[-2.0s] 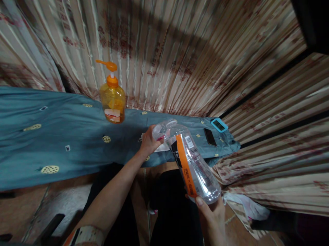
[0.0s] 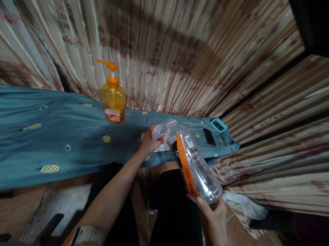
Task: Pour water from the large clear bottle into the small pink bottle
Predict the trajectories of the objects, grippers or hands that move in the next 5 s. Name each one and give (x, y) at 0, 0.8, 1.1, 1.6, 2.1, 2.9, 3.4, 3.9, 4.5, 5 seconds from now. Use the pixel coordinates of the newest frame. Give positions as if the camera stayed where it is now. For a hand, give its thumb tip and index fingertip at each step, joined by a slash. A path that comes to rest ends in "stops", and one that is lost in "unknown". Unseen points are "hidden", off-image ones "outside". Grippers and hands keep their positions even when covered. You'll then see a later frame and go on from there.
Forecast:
left hand: (160, 140)/(158, 128) (161, 140)/(158, 127) (161, 140)/(158, 128) (158, 132)/(159, 128) (156, 128)/(159, 130) stops
right hand: (196, 191)/(203, 182) (197, 190)/(203, 180) (197, 190)/(204, 181) (196, 191)/(203, 181) (196, 190)/(203, 180) (199, 191)/(204, 180) (198, 191)/(207, 177) stops

